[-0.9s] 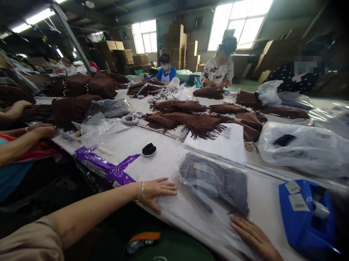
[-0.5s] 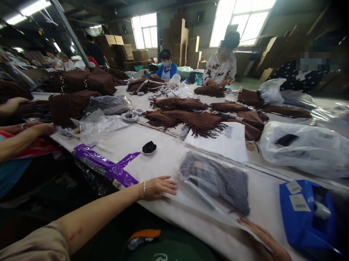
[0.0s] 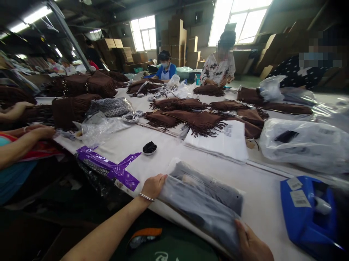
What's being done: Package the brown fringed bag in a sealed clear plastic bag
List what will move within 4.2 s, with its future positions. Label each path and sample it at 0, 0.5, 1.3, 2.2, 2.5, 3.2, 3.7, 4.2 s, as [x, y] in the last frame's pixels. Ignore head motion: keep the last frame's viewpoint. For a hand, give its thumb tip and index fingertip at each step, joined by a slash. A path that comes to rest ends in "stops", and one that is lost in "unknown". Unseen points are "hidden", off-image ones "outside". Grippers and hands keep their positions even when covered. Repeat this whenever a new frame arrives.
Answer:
dark fringed fabric in clear plastic bag: [203, 204] [206, 204] [201, 199] [207, 204] [206, 204] [205, 201] [199, 199] [199, 200]
strip of clear tape: hidden hidden [343, 249] [233, 191] [214, 181] hidden hidden hidden
left hand: [165, 177]/[163, 183] [200, 197]/[197, 192] [199, 192]/[196, 191] [200, 194]/[195, 192] [200, 194]/[195, 192] [190, 189]/[188, 184] [175, 181]/[172, 181] [176, 183]/[172, 183]
right hand: [237, 226]/[234, 224] [238, 224]/[234, 225] outside/[341, 254] unknown

